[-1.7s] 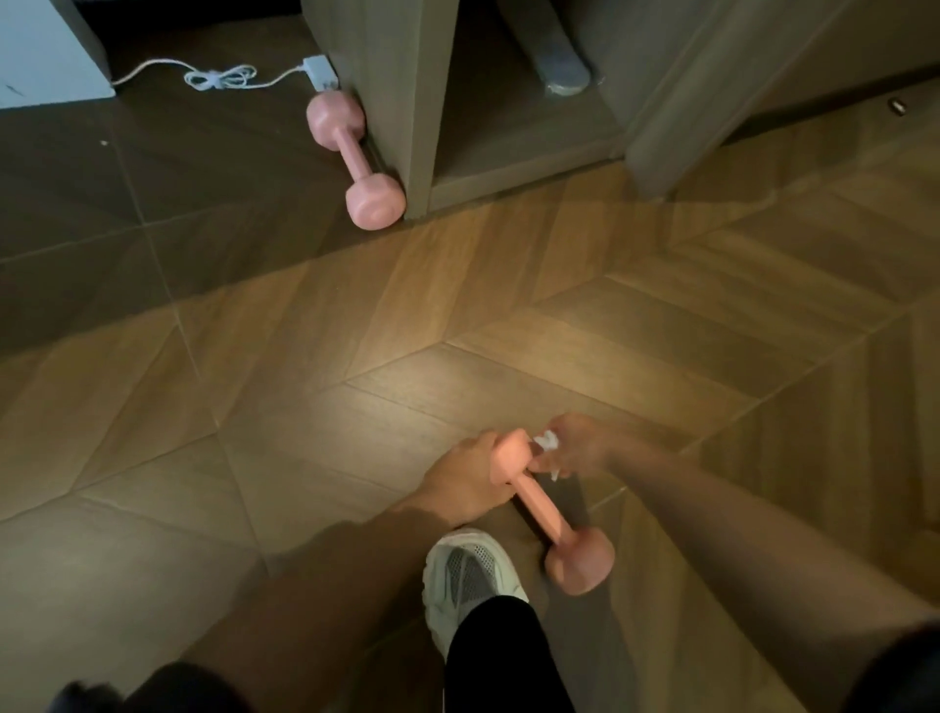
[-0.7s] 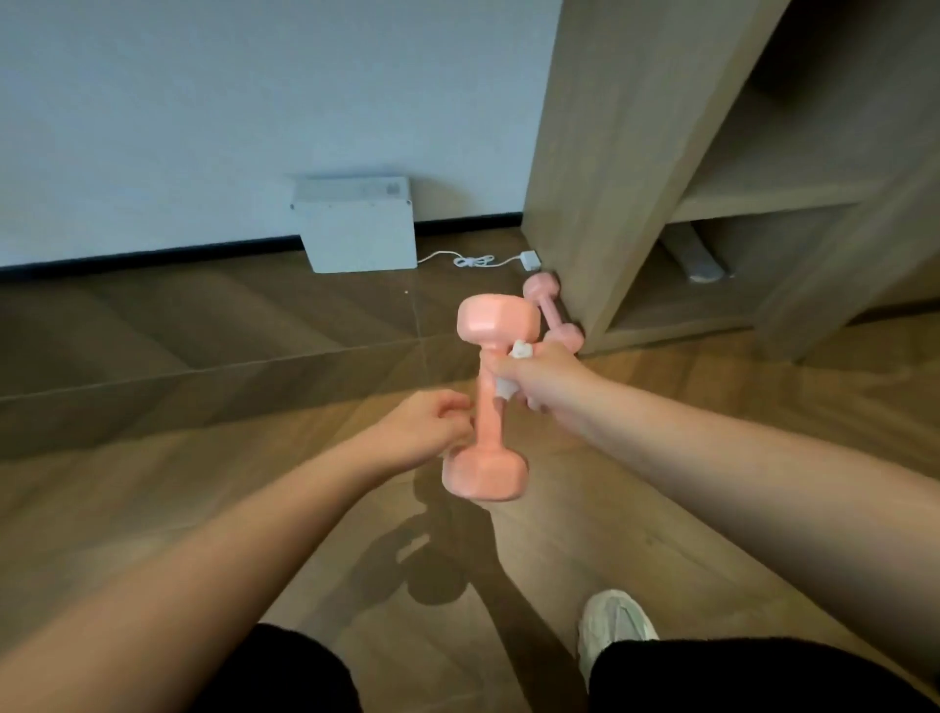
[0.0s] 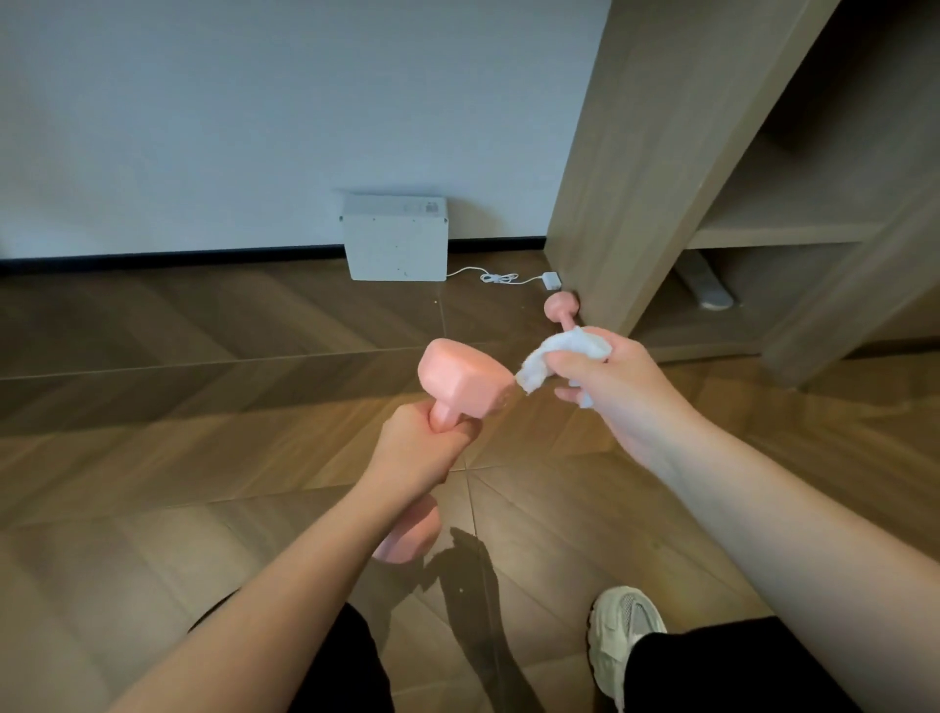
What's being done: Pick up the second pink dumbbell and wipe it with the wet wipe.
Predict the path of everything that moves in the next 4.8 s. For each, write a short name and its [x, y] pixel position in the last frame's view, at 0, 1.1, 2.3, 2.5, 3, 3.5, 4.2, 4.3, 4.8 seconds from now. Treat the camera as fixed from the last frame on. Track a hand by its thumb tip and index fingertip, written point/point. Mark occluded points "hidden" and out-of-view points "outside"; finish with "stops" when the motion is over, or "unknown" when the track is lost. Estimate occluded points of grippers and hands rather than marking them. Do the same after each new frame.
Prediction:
pink dumbbell: [436, 448] [431, 482] [401, 459] [402, 457] [408, 470] [412, 472] [422, 471] [419, 472] [414, 475]
white wet wipe: [562, 354] [457, 354] [490, 413] [485, 412] [520, 354] [497, 398] [490, 378] [487, 380] [487, 389]
left hand: [469, 424]/[461, 438] [473, 443]/[452, 464] [441, 407]/[430, 394] [442, 407]/[431, 395] [458, 418]/[446, 433] [457, 421]/[441, 446] [471, 427]/[457, 451] [466, 425]/[449, 449] [463, 436]/[448, 454]
right hand: [545, 361]/[543, 340] [508, 391]/[465, 355] [517, 408]/[516, 396] [502, 402]/[490, 397] [539, 356]/[522, 327] [488, 399]/[456, 358] [489, 375]/[456, 345] [488, 382]/[456, 349] [494, 389]/[454, 357]

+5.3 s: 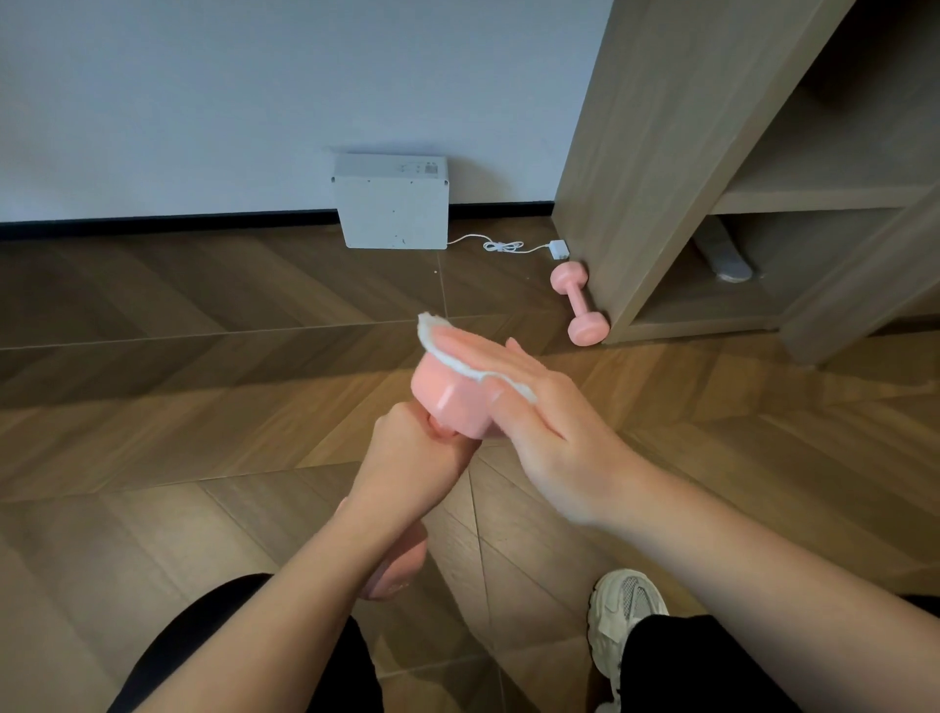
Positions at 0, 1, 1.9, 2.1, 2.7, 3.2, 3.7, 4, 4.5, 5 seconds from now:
pink dumbbell: [420, 470] [432, 458] [417, 471] [422, 472] [406, 441] [422, 362] [322, 407] [312, 403] [314, 399] [340, 392]
white wet wipe: [470, 369] [540, 392] [503, 400] [511, 391] [531, 395] [574, 345] [454, 431] [453, 429] [456, 429] [472, 422]
left hand: [473, 422]/[454, 451] [481, 420]/[459, 445] [476, 448]/[451, 469] [487, 453]/[461, 473] [455, 427]/[445, 433] [420, 337]/[457, 366] [336, 347]/[320, 382] [325, 351]/[303, 386] [334, 343]/[305, 382] [322, 308]/[341, 347]
right hand: [484, 376]/[435, 342] [536, 366]/[484, 349] [516, 390]/[472, 390] [519, 379]/[478, 388] [465, 450]/[476, 383] [493, 360]/[512, 360] [445, 438]/[410, 371] [442, 435]/[407, 381] [433, 431]/[411, 386] [395, 480]/[413, 364]

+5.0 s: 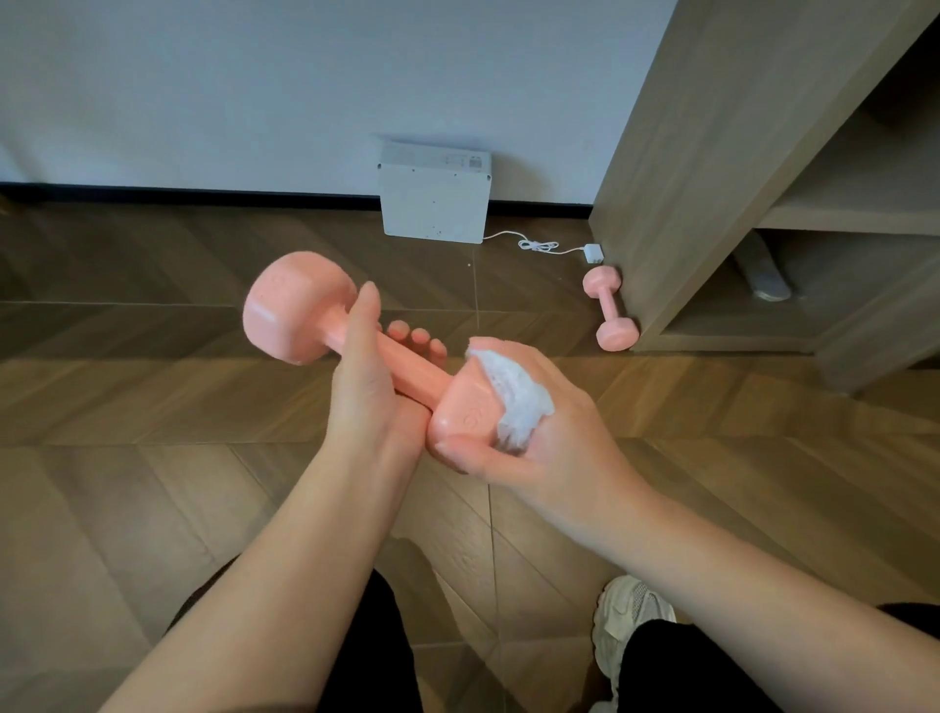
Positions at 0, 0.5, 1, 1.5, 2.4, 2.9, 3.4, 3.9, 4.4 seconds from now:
pink dumbbell: [388, 362] [389, 383] [398, 383] [383, 374] [375, 372] [400, 358] [363, 384] [368, 370] [375, 390]
white wet wipe: [517, 398] [466, 422] [469, 446] [496, 406] [467, 385] [479, 358] [440, 424] [483, 367] [440, 413]
left hand: [379, 280]/[392, 319] [386, 321]/[389, 354] [394, 318]/[399, 355] [380, 320]/[372, 344] [370, 316]/[360, 345] [384, 284]/[397, 324] [364, 323]/[351, 351] [365, 319]/[352, 349] [370, 323]/[370, 358]
right hand: [441, 445]/[463, 340] [488, 459]/[464, 383] [485, 430]/[448, 386] [508, 389]/[486, 347] [456, 480]/[466, 358] [463, 460]/[469, 348] [453, 473]/[428, 396] [427, 480]/[453, 363] [451, 467]/[432, 388]

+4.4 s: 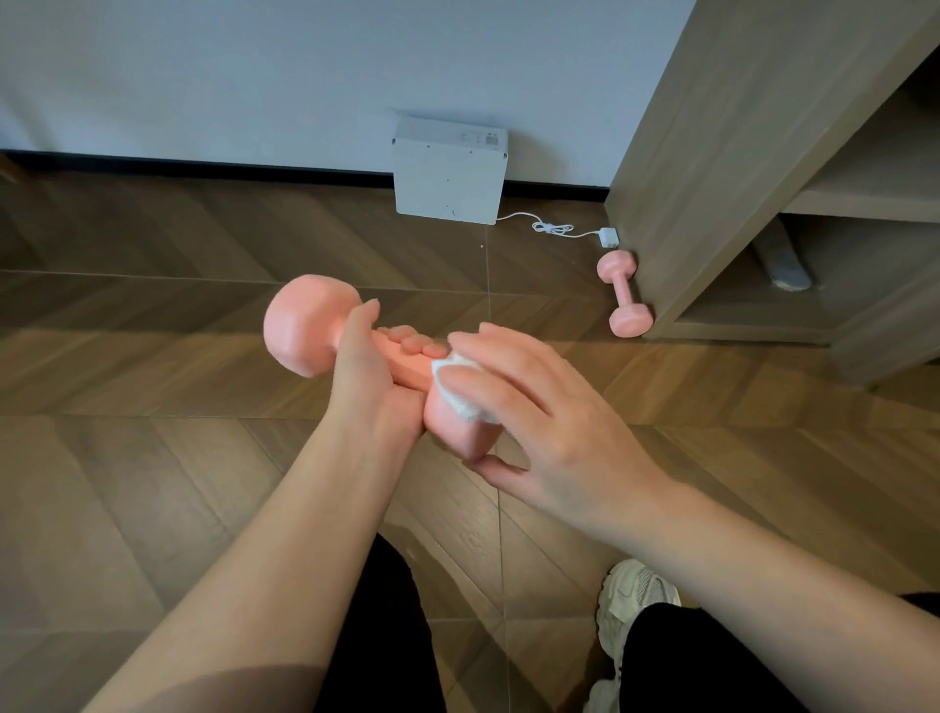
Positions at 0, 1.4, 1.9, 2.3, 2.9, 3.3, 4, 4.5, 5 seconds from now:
pink dumbbell: [392, 363] [393, 342] [406, 334] [398, 361] [387, 352] [385, 342] [402, 317] [387, 356] [398, 349]
white wet wipe: [460, 387] [495, 326] [502, 320] [491, 335] [456, 339] [477, 338] [510, 303] [483, 360] [497, 357]
left hand: [388, 295]/[388, 330] [386, 291]/[378, 323] [399, 271]/[396, 307] [396, 297]/[387, 331] [391, 291]/[376, 324] [386, 283]/[370, 324] [392, 242]/[405, 283] [394, 295]/[381, 334] [407, 300]/[392, 325]
right hand: [469, 442]/[452, 361] [454, 466]/[493, 319] [463, 455]/[506, 313] [497, 449]/[490, 337] [485, 427]/[465, 349] [464, 430]/[467, 336] [460, 439]/[499, 305] [491, 399]/[467, 340] [468, 426]/[473, 333]

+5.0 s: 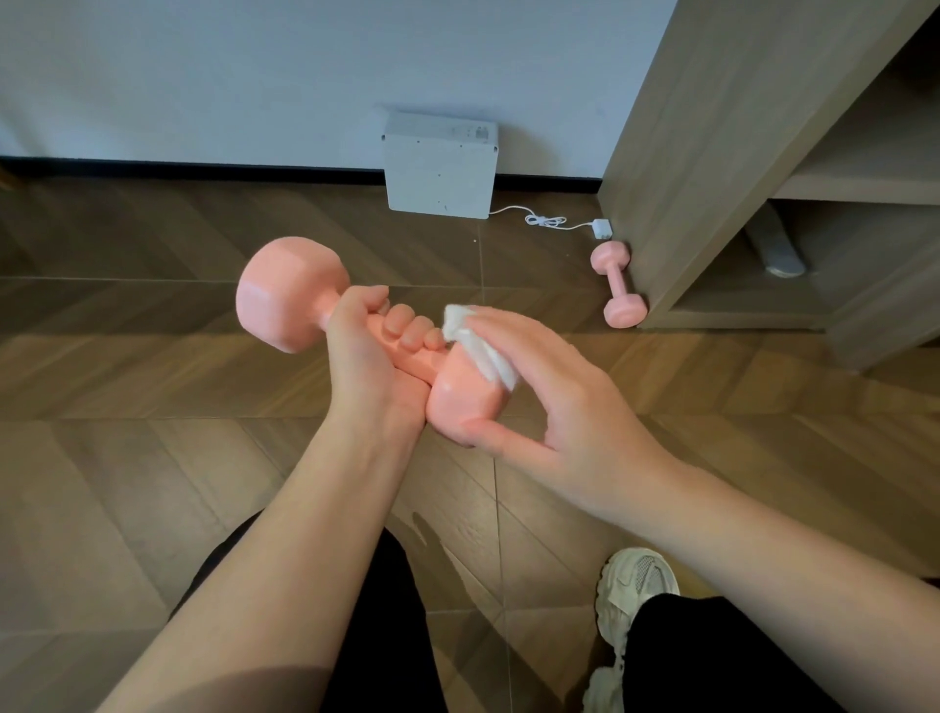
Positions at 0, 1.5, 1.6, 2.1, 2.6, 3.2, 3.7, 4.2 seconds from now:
pink dumbbell: [385, 343] [388, 338] [383, 345] [371, 324] [398, 346] [417, 346] [415, 362] [423, 357]
white wet wipe: [480, 347] [496, 331] [468, 346] [493, 330] [475, 387] [475, 405] [477, 418] [478, 418]
left hand: [393, 294]/[378, 319] [394, 278]/[381, 311] [388, 285]/[370, 321] [381, 264]/[360, 297] [431, 297]/[401, 326] [455, 312]/[423, 334] [439, 287]/[426, 310] [448, 280]/[439, 311]
right hand: [453, 416]/[456, 324] [478, 423]/[477, 308] [483, 417]/[461, 319] [474, 425]/[461, 340] [483, 417]/[455, 378] [454, 494]/[454, 408] [485, 462]/[470, 413] [473, 471]/[470, 411]

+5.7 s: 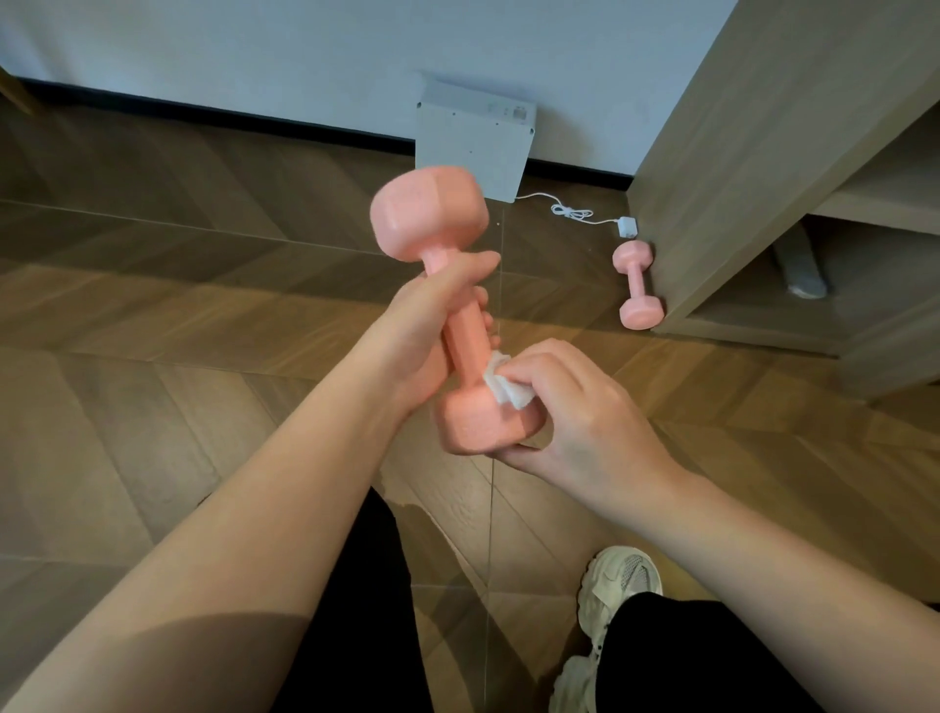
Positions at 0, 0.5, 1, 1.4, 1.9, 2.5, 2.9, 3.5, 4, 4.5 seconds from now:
pink dumbbell: [463, 320] [459, 327] [463, 331] [465, 332] [462, 334] [458, 336] [464, 330] [426, 353] [458, 380] [465, 390]
white wet wipe: [507, 384] [507, 383] [504, 394] [502, 400] [495, 401] [499, 409] [501, 396] [561, 361] [530, 303] [542, 290]
left hand: [500, 261]/[487, 279] [494, 257]/[470, 286] [505, 266]/[487, 287] [499, 269]/[488, 290] [498, 271]/[486, 292] [499, 283]/[479, 300] [508, 281]/[493, 289] [472, 307]/[453, 323] [527, 343]/[496, 371] [528, 369]/[500, 389]
right hand: [487, 445]/[507, 381] [469, 456]/[500, 387] [487, 448]/[509, 392] [487, 441]/[504, 385] [483, 443]/[495, 383] [487, 446]/[501, 389] [491, 435]/[509, 379] [575, 367]/[560, 372] [563, 337]/[535, 277] [565, 307]/[539, 277]

